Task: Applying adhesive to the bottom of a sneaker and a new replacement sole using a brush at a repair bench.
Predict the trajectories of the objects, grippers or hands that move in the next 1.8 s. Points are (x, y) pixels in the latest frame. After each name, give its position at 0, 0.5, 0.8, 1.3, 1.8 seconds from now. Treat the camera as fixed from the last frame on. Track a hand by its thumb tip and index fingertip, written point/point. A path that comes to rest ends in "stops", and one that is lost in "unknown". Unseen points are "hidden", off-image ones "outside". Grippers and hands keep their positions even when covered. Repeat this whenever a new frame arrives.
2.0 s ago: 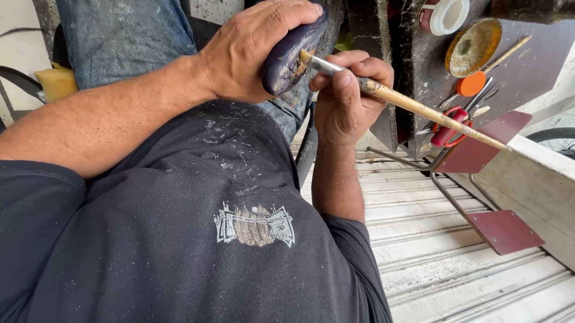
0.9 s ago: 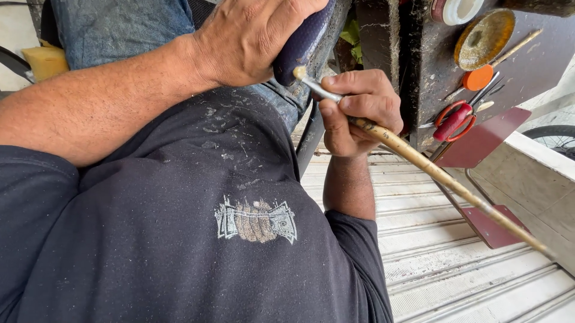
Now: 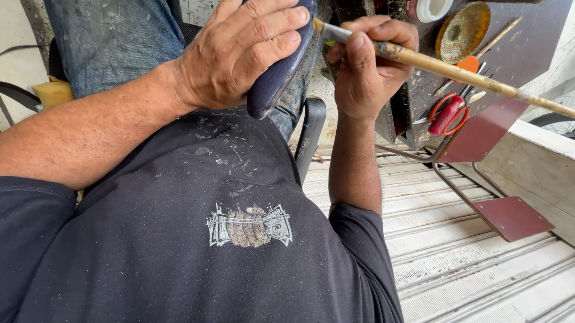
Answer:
navy blue sneaker: (284, 68) (300, 66) (298, 61) (287, 67) (282, 62)
long wooden-handled glue brush: (446, 70) (446, 84) (426, 108) (404, 136) (395, 159)
left hand: (282, 60)/(293, 41) (278, 84)/(291, 74) (282, 74)/(290, 60) (282, 68)/(290, 47) (283, 63)/(294, 37)
right hand: (359, 35)/(376, 37) (359, 63)/(382, 57) (343, 86)/(367, 81) (317, 104)/(343, 107) (298, 122)/(316, 127)

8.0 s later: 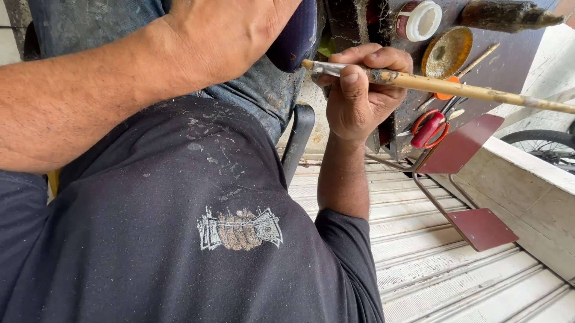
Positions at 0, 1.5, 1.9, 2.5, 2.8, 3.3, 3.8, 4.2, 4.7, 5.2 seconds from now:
navy blue sneaker: hidden hidden hidden (281, 44) (283, 44) (285, 46) (286, 41) (286, 43) (287, 42) (297, 34)
long wooden-handled glue brush: (440, 87) (431, 103) (422, 102) (443, 116) (433, 154) (467, 140) (433, 83) (403, 134) (430, 163) (467, 110)
right hand: (354, 69)/(372, 64) (339, 69)/(354, 70) (324, 69)/(345, 71) (338, 71)/(361, 73) (344, 72)/(361, 82) (359, 54)/(369, 70) (380, 29)/(390, 34) (347, 49)/(370, 59) (335, 75)/(354, 83) (375, 62)/(399, 63)

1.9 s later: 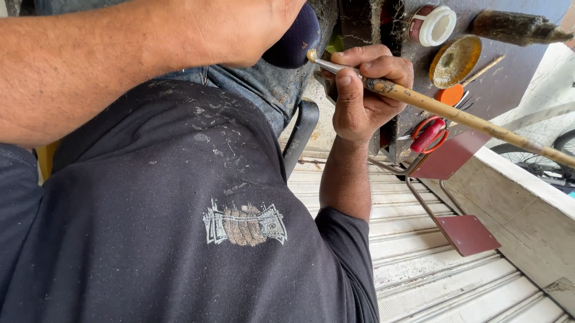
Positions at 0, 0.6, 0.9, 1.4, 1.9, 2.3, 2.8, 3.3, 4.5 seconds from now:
navy blue sneaker: hidden (298, 39) (303, 39) (305, 42) (306, 37) (306, 39) (308, 38) (318, 31) (335, 34)
long wooden-handled glue brush: (444, 110) (465, 126) (454, 163) (489, 152) (456, 93) (424, 141) (448, 171) (493, 122) (499, 92)
right hand: (348, 69)/(368, 73) (363, 72)/(384, 76) (371, 75)/(387, 85) (389, 57)/(397, 74) (409, 34)/(418, 40) (376, 51)/(398, 63) (361, 76)/(379, 86) (405, 67)/(427, 70) (417, 43)/(437, 52)

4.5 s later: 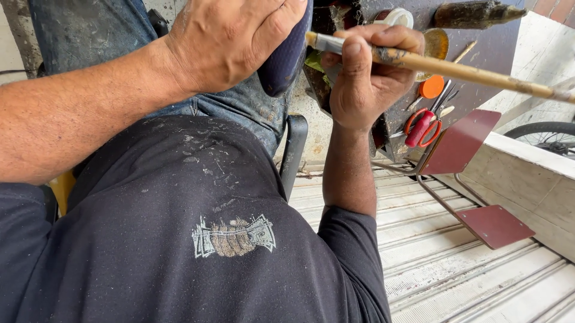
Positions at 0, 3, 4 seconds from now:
navy blue sneaker: (289, 47) hidden (272, 46)
long wooden-handled glue brush: (442, 68) (519, 81) (410, 93)
right hand: (357, 39)/(380, 44) (424, 39)/(419, 54) (380, 84)/(383, 74)

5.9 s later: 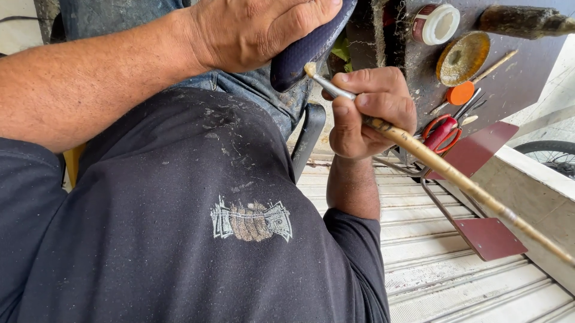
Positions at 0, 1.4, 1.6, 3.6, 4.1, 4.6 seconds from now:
navy blue sneaker: (311, 41) (298, 25) (298, 19) hidden hidden (290, 30)
long wooden-handled glue brush: (437, 162) (424, 77) (453, 118) (470, 98) (473, 87) (471, 157)
left hand: (312, 27)/(331, 8) (309, 43)/outside (306, 26)/outside unknown
right hand: (346, 97)/(363, 106) (356, 44)/(369, 51) (357, 40)/(370, 50) (357, 62)/(381, 62) (361, 48)/(387, 50) (361, 64)/(376, 72)

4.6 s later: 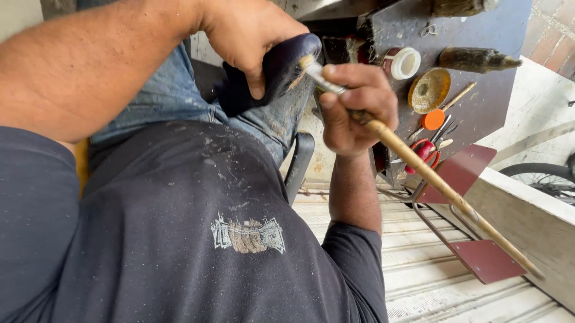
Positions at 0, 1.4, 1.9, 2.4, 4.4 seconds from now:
navy blue sneaker: (273, 72) hidden hidden (348, 108) (460, 122)
long wooden-handled glue brush: (420, 167) (398, 78) (364, 128) (403, 139) (519, 126)
right hand: (326, 97)/(340, 102) (305, 70)/(328, 68) (290, 98)/(299, 109) (337, 146)/(385, 122) (430, 64)/(426, 86)

